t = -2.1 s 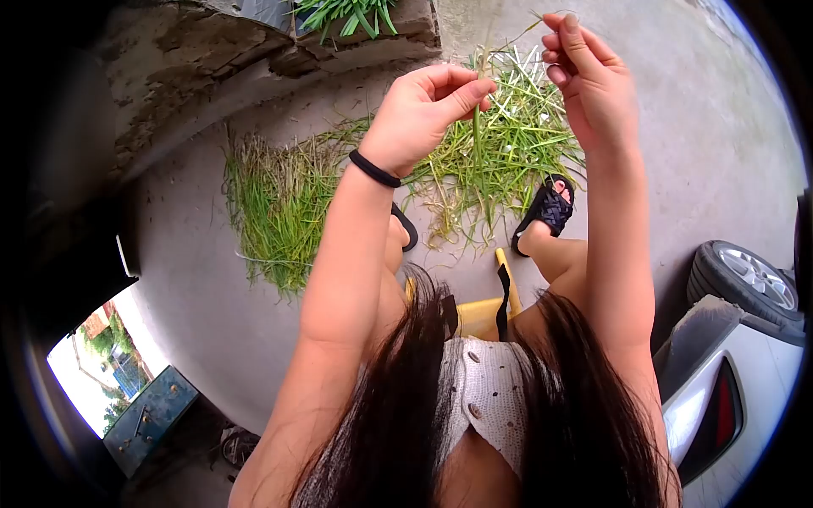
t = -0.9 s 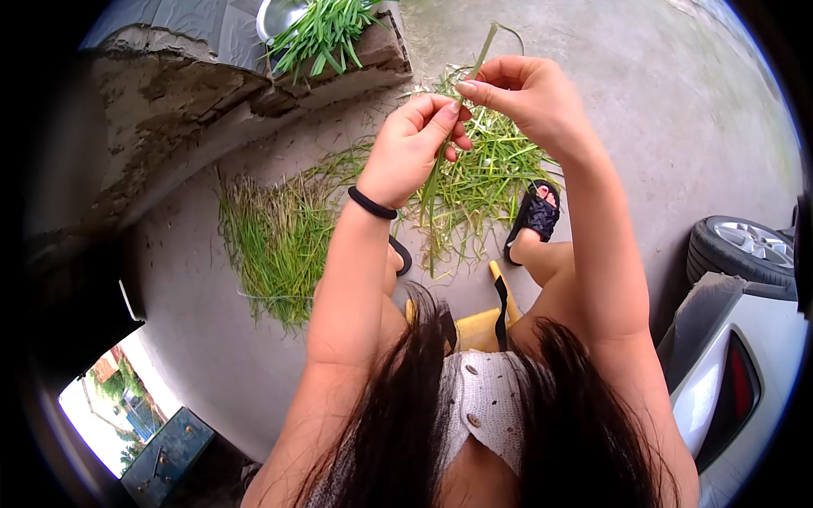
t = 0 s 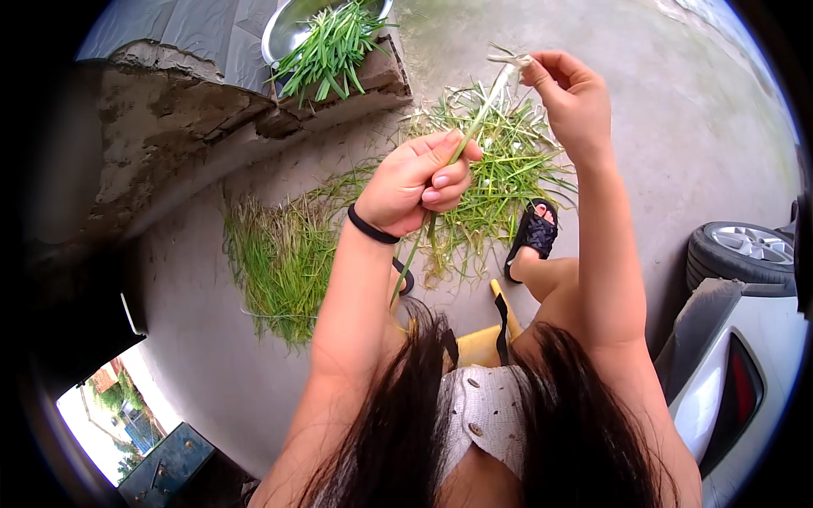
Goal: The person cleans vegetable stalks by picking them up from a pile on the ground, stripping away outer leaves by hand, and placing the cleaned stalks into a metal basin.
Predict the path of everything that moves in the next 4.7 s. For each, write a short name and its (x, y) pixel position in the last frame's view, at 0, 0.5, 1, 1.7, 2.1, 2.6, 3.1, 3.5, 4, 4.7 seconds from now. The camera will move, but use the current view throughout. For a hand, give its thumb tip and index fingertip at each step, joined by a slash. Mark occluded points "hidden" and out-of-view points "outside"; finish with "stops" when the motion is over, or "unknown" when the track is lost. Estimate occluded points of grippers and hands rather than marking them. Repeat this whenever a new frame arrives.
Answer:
green vegetable stalk: (464, 142) (461, 139) (449, 142) (408, 136) (408, 134) (405, 131) (367, 125) (323, 102) hidden hidden
left hand: (452, 136)/(474, 154) (456, 138)/(470, 128) (448, 135)/(451, 114) (383, 111)/(384, 106) (377, 108)/(378, 108) (374, 108)/(372, 105) (337, 105)/(336, 106) (329, 99)/(326, 96) (291, 122)/(277, 127) (386, 228)/(382, 218)
right hand: (524, 63)/(523, 63) (518, 106)/(517, 100) (505, 121)/(506, 120) (441, 166)/(434, 165) (448, 154)/(441, 159) (459, 148)/(441, 151) (438, 169)/(418, 177) (455, 145)/(447, 121) (450, 171)/(455, 156) (408, 221)/(398, 200)

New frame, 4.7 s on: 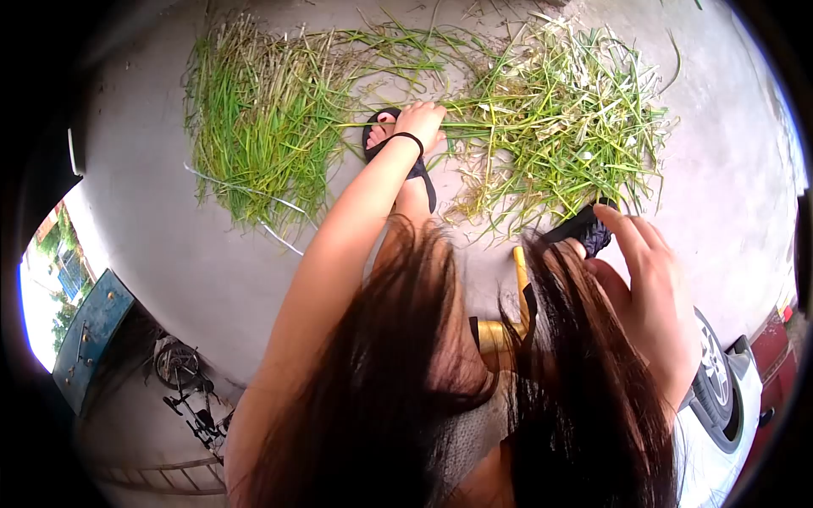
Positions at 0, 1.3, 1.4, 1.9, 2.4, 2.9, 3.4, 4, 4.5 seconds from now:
green vegetable stalk: (447, 126) (575, 157) (579, 156) (575, 153) (571, 157) (569, 157) (575, 151) stops
left hand: (441, 134)/(441, 117) (571, 164)/(565, 177) (576, 164)/(569, 178) (574, 153)/(571, 171) (571, 160)/(564, 174) (567, 158)/(562, 175) (568, 150)/(565, 175) (572, 144)/(575, 165) (573, 148)/(573, 165)
right hand: (605, 262)/(609, 215) (587, 148)/(580, 135) (597, 142)/(592, 132) (623, 129)/(623, 124) (650, 141)/(654, 139) (686, 163)/(687, 164) (595, 144)/(590, 144) (599, 136)/(592, 131) (583, 142)/(583, 132)

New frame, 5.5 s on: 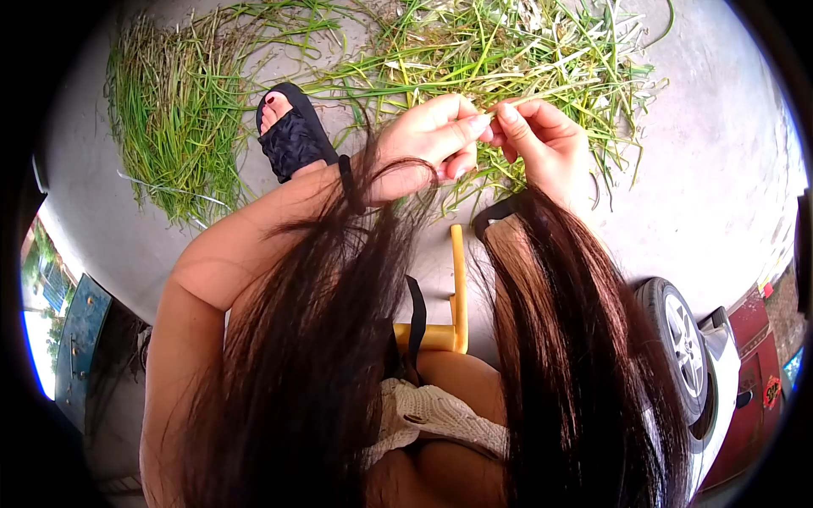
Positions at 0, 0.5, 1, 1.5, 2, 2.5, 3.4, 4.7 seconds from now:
green vegetable stalk: (490, 116) (489, 117) (487, 131) (483, 127) (475, 124) (483, 143) (411, 63) (416, 71)
left hand: (483, 117)/(485, 139) (478, 118)/(479, 143) (480, 132)/(477, 153) (470, 132)/(464, 140) (466, 131)/(460, 144) (479, 147)/(467, 157) outside/(405, 1) outside
right hand: (499, 114)/(496, 110) (614, 96)/(596, 93) (573, 114)/(581, 96) (561, 123)/(556, 114) (647, 111)/(619, 109) (532, 136)/(536, 142) (572, 101)/(595, 61) (442, 133)/(428, 129)

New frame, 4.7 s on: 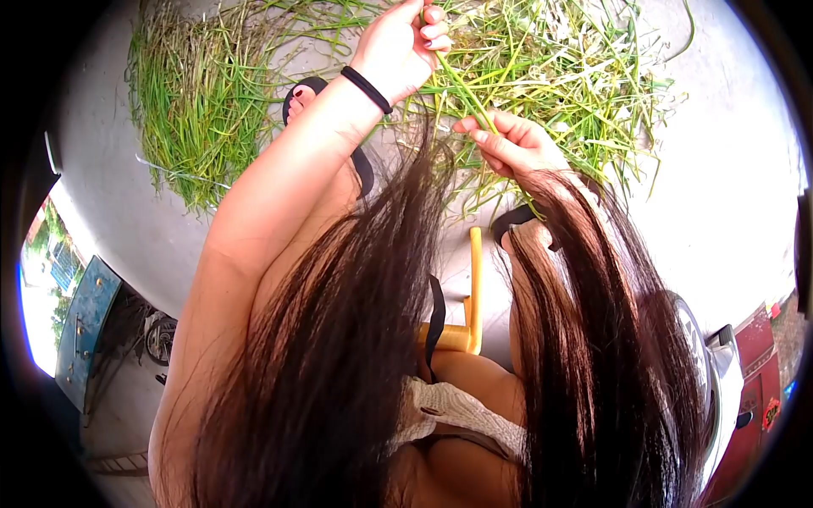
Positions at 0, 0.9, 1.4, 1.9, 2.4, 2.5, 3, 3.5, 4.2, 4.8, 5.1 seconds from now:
green vegetable stalk: (450, 74) (405, 60) (433, 49) (462, 66) (475, 71) (475, 73) (488, 83) (491, 92) (503, 116) (492, 104) (487, 101)
green vegetable stalk: hidden hidden (503, 95) (503, 85) (515, 91) (515, 91) (517, 103) (518, 109) (529, 128) (516, 117) (516, 116)
left hand: outside/(427, 1) outside/(413, 8) (447, 74)/(443, 67) (494, 92)/(493, 85) (504, 98)/(504, 90) (503, 99)/(503, 94) (514, 106)/(516, 104) (513, 114)/(512, 121) (523, 133)/(522, 138) (517, 117)/(519, 136) (514, 115)/(513, 128)
right hand: (473, 135)/(459, 131) (522, 139)/(519, 124) (528, 82)/(527, 79) (601, 64)/(631, 54) (592, 80)/(580, 74) (634, 87)/(624, 77) (525, 98)/(523, 97) (580, 93)/(574, 95) (543, 109)/(540, 110) (532, 108)/(523, 106) (523, 114)/(517, 105)

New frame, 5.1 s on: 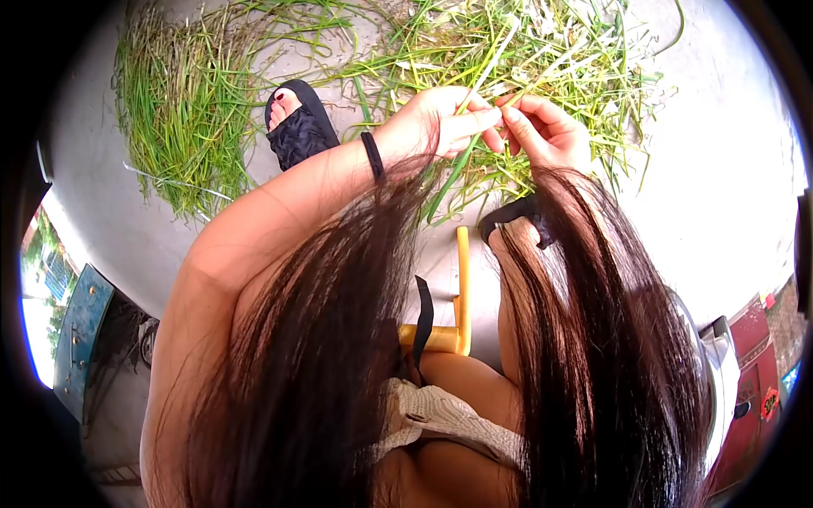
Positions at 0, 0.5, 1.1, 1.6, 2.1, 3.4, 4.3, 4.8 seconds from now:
green vegetable stalk: (467, 99) (467, 99) (478, 105) (485, 105) (503, 97) hidden hidden hidden
green vegetable stalk: (498, 114) (498, 115) (502, 120) (505, 123) (515, 123) hidden hidden hidden
left hand: (496, 113)/(495, 126) (492, 111)/(494, 130) (494, 116)/(497, 135) (499, 116)/(503, 141) (504, 132)/(507, 152) unknown
right hand: (506, 112)/(499, 103) (504, 111)/(496, 103) (510, 122)/(508, 115) (568, 96)/(565, 85) (567, 113)/(568, 80) unknown

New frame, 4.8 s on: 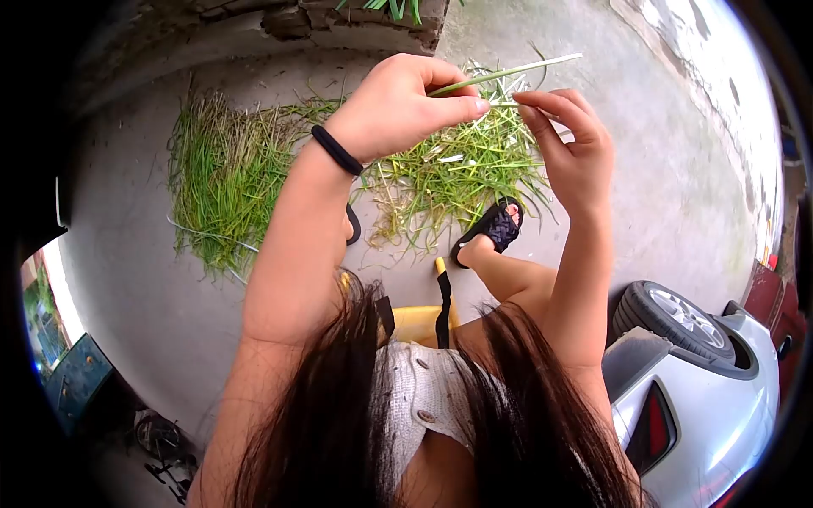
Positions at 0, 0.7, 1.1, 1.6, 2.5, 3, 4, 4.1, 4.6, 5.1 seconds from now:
green vegetable stalk: (460, 85) (473, 93) (452, 70) (433, 50) (370, 71) outside hidden hidden hidden hidden
green vegetable stalk: (493, 104) (508, 117) (486, 92) (456, 98) (415, 71) outside hidden hidden hidden hidden
bunch of untrimmed green stalks: (258, 163) (258, 163) (258, 163) (258, 163) (258, 163) (258, 163) (258, 163) (258, 163) (251, 163) (298, 124)
left hand: (486, 111)/(469, 114) (499, 126)/(486, 128) (470, 102)/(464, 108) (469, 47)/(481, 58) (368, 1)/(386, 2) outside (264, 194)/(243, 187) (260, 182)/(236, 171) (261, 158)/(245, 150) (323, 128)/(317, 114)
right hand: (524, 110)/(523, 99) (576, 90)/(567, 86) (651, 114)/(650, 109) (532, 93)/(490, 92) (472, 146)/(457, 153) (499, 155)/(496, 150) (409, 170)/(416, 160) (393, 175)/(400, 164) (376, 168)/(375, 153) (393, 169)/(387, 146)

